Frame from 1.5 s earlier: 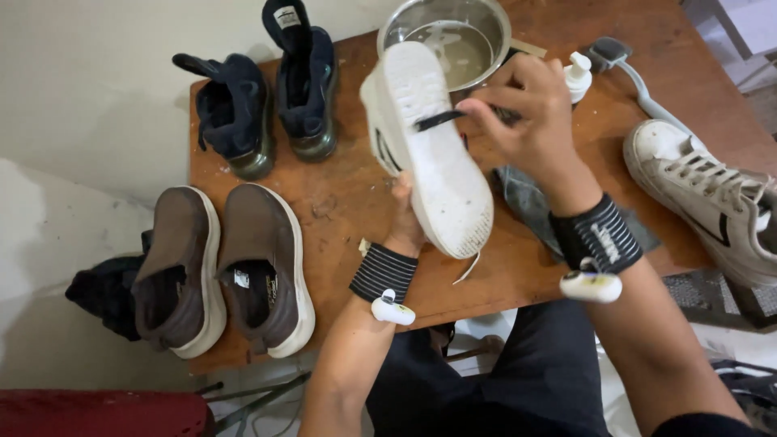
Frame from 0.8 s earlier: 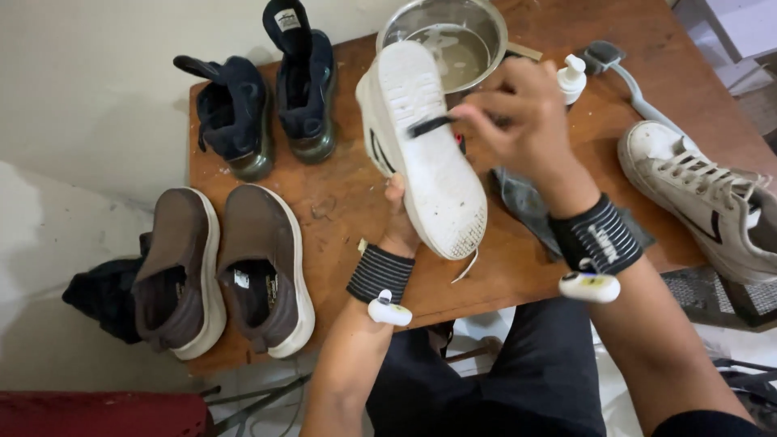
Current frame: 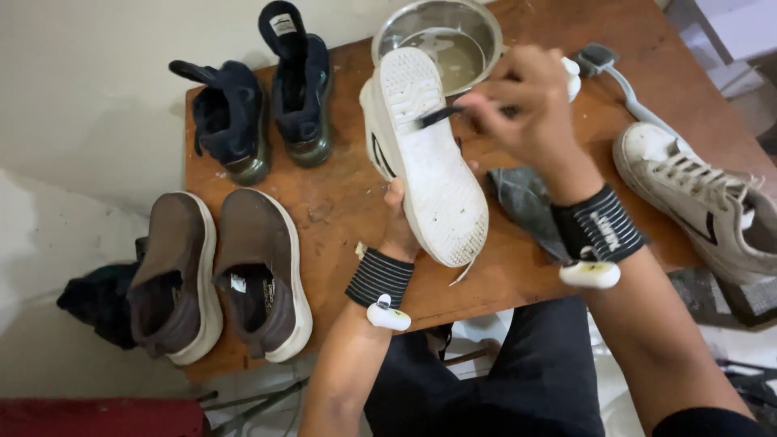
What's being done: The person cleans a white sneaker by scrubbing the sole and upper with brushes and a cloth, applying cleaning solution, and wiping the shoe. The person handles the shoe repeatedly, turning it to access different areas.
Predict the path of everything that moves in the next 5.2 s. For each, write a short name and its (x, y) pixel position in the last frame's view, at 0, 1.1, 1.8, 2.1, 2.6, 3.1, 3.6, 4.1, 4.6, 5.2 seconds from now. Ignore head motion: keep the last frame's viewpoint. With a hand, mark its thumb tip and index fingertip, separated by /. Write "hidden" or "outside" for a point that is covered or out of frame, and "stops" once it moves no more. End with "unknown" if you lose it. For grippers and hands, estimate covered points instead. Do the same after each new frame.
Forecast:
white sneaker with black stripe: (426, 155) (424, 149) (424, 149) (426, 149) (421, 149) (417, 153) (416, 153) (416, 151) (411, 151) (428, 173)
black toothbrush: (467, 109) (458, 142) (467, 138) (463, 142) (472, 134) (572, 134) (563, 153) (556, 162) (557, 173) (557, 173)
grey cloth: (529, 206) (529, 206) (529, 206) (529, 206) (529, 206) (529, 206) (529, 206) (529, 206) (518, 212) (390, 144)
left hand: (391, 189)/(454, 148) (391, 187)/(435, 140) (400, 177)/(439, 140) (401, 177)/(440, 141) (391, 179)/(454, 137) (369, 186)/(443, 153) (382, 176)/(437, 138) (375, 177)/(445, 144) (367, 175)/(431, 137) (400, 182)/(454, 166)
right hand: (455, 99)/(474, 105) (460, 129)/(486, 132) (466, 132)/(489, 124) (461, 140)/(483, 130) (469, 127)/(498, 120) (588, 114)/(593, 148) (561, 163)/(568, 152) (558, 167)/(558, 150) (526, 235)/(540, 192) (440, 134)/(429, 108)

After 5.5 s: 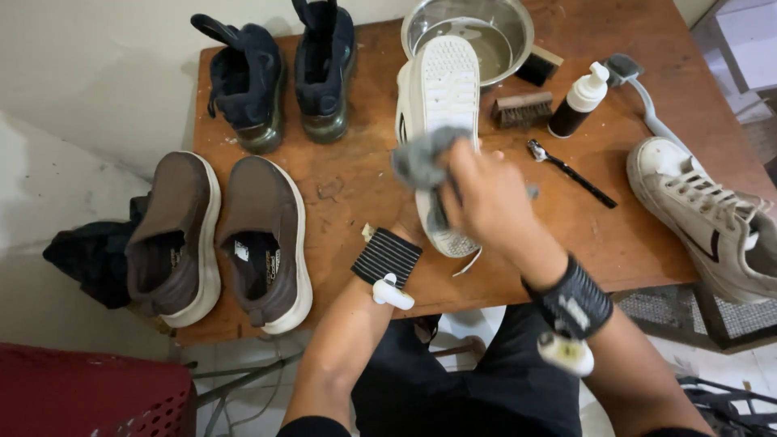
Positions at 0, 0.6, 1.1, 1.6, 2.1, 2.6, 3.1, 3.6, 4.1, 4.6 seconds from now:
white sneaker with black stripe: (439, 131) (439, 137) (452, 161) (444, 137) (443, 126) (412, 120) (415, 117) (401, 112) (420, 110) (413, 112)
black toothbrush: (573, 174) (573, 174) (573, 174) (573, 174) (573, 174) (572, 176) (518, 100) (470, 66) (477, 61) (481, 62)
grey cloth: (431, 164) (420, 127) (440, 115) (437, 182) (550, 240) (543, 244) stops
left hand: (412, 169)/(466, 160) (417, 157)/(470, 155) (429, 161)/(470, 148) (413, 165)/(462, 154) (394, 130)/(415, 110) (377, 120)/(404, 101) (399, 128)/(408, 103) (389, 129)/(399, 106) (417, 132)/(408, 108) (404, 134)/(397, 105)
right hand: (446, 184)/(443, 167) (432, 137)/(433, 113) (453, 101)/(457, 94) (438, 198)/(447, 182) (554, 205)/(550, 211) (554, 184)/(580, 183) (540, 101)/(544, 107) (496, 71)/(487, 77) (498, 59)/(495, 66) (508, 66)/(488, 66)

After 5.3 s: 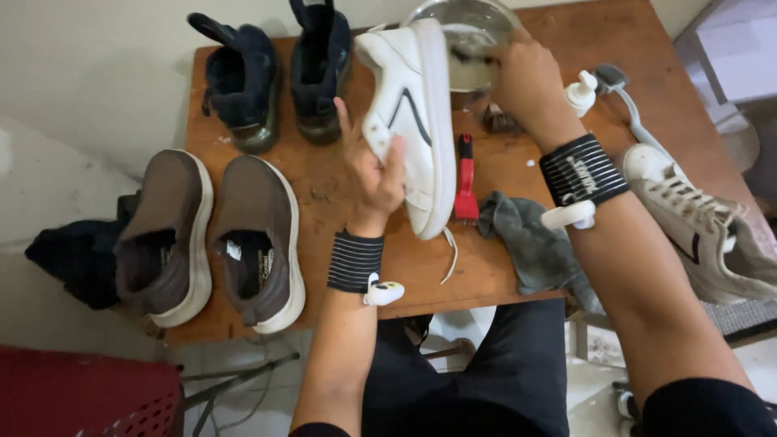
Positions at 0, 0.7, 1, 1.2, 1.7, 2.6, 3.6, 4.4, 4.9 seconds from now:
white sneaker with black stripe: (412, 124) (398, 110) (392, 114) (399, 112) (390, 108) (404, 177) (433, 192) (423, 191) (421, 191)
black toothbrush: (486, 59) (503, 65) (524, 133) (525, 179) (536, 193) stops
foam cleaner bottle with white pump: (578, 100) (578, 100) (578, 100) (578, 100) (578, 100) (550, 170) (542, 213) (506, 238) (507, 235)
left hand: (398, 138)/(403, 132) (404, 136)/(382, 99) (381, 121)/(378, 103) (400, 135)/(371, 96) (418, 161)/(388, 110) (406, 190)/(396, 158) (469, 243)/(455, 188) (442, 245)/(435, 189) (440, 254)/(432, 198)
right hand: (497, 62)/(489, 61) (511, 77)/(501, 55) (526, 142)/(514, 132) (531, 183)/(523, 173) (577, 145)/(587, 165) (534, 188)/(564, 117) (501, 211)/(550, 129) (474, 236)/(451, 205) (480, 236)/(458, 202)

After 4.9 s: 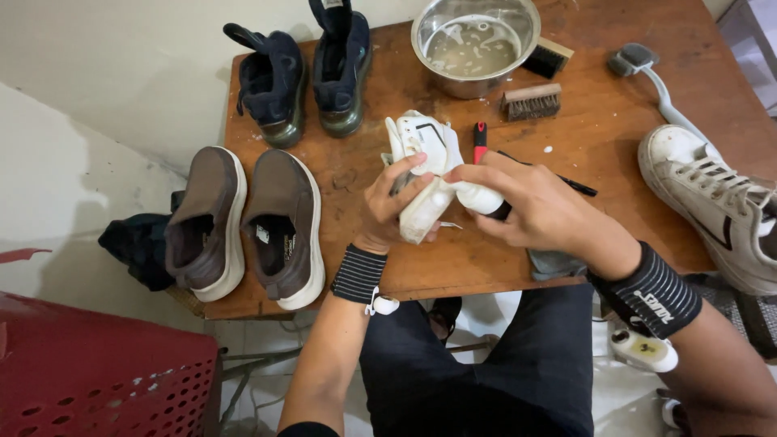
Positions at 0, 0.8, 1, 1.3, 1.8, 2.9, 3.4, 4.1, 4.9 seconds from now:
white sneaker with black stripe: (422, 170) (432, 171) (426, 162) (404, 151) (384, 154) (408, 143) (421, 134) (434, 132) (451, 132)
foam cleaner bottle with white pump: (481, 198) (496, 183) (547, 128) (585, 125) (589, 118) (596, 112) stops
red scrub brush: (480, 146) (480, 146) (480, 146) (480, 146) (480, 146) (512, 138) (489, 166) (506, 144) (522, 171)
left hand: (441, 230)/(432, 177) (445, 221)/(433, 172) (433, 208)/(404, 168) (398, 182)/(368, 138) (326, 133)/(353, 99) (350, 102)/(397, 92) (389, 113)/(403, 90) (414, 117)/(421, 92) (437, 118)/(442, 94)
right hand: (479, 212)/(454, 177) (470, 201)/(462, 158) (529, 151)/(546, 83) (565, 130)/(595, 90) (567, 130)/(607, 88) (531, 140)/(516, 123) (493, 191)/(482, 154) (521, 168)/(487, 134) (531, 191)/(505, 160)

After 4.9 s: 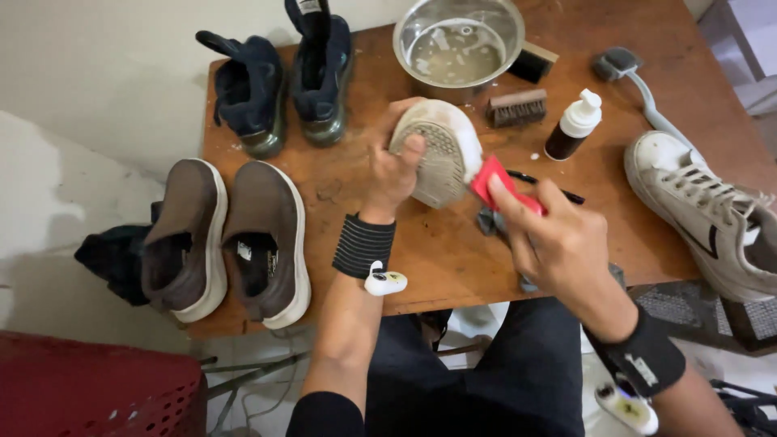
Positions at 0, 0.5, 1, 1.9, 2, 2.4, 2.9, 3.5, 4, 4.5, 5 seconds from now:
white sneaker with black stripe: (437, 149) (444, 156) (427, 154) (435, 157) (433, 153) (429, 156) (431, 157) (406, 168) (437, 205) (441, 206) (444, 204)
red scrub brush: (510, 194) (509, 143) (518, 187) (514, 154) (518, 192) (518, 201) (506, 175) (523, 167) (538, 215) (514, 221) (508, 238)
left hand: (422, 137)/(427, 109) (434, 146)/(440, 111) (408, 151)/(413, 109) (419, 154)/(421, 118) (419, 148)/(419, 116) (416, 158)/(412, 120) (408, 160)/(415, 128) (356, 174)/(352, 139) (414, 251)/(396, 200) (443, 273)/(419, 235) (451, 281)/(426, 242)
right hand: (520, 210)/(493, 180) (513, 176)/(483, 146) (517, 207)/(496, 184) (516, 174)/(488, 152) (515, 212)/(497, 191) (511, 215)/(491, 198) (502, 192)/(472, 171) (513, 182)/(502, 135) (524, 219)/(523, 202) (484, 219)/(501, 212) (479, 240)/(493, 228)

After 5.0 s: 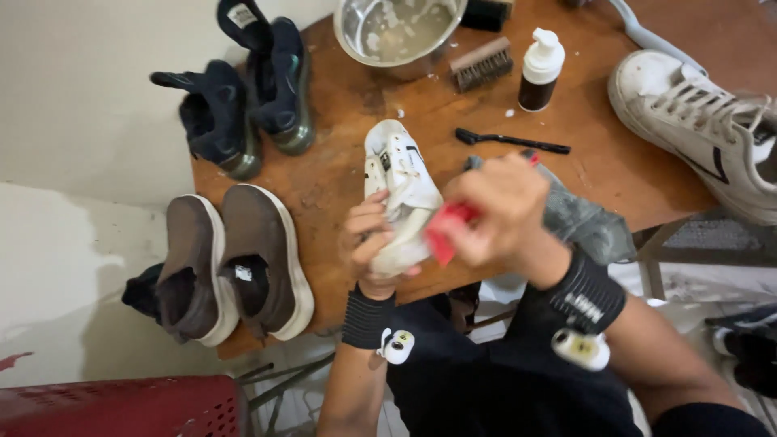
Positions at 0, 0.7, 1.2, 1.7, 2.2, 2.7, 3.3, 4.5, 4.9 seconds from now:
white sneaker with black stripe: (402, 194) (405, 194) (408, 191) (406, 186) (397, 194) (396, 197) (392, 199) (390, 202) (376, 208)
red scrub brush: (464, 218) (480, 194) (483, 185) (458, 218) (454, 197) (459, 167) (446, 173) (438, 180) (424, 180)
left hand: (424, 271)/(392, 236) (439, 260)/(408, 231) (436, 259)/(409, 230) (427, 266)/(403, 230) (402, 269)/(379, 236) (390, 278)/(367, 243) (382, 284)/(361, 251) (376, 287)/(359, 254) (351, 296)/(340, 263)
right hand: (433, 227)/(455, 209) (451, 204)/(478, 187) (452, 196)/(477, 178) (415, 238)/(451, 214) (420, 199)/(444, 195) (431, 174)/(454, 166) (429, 158)/(441, 163) (421, 161)/(440, 168) (404, 164)/(419, 168)

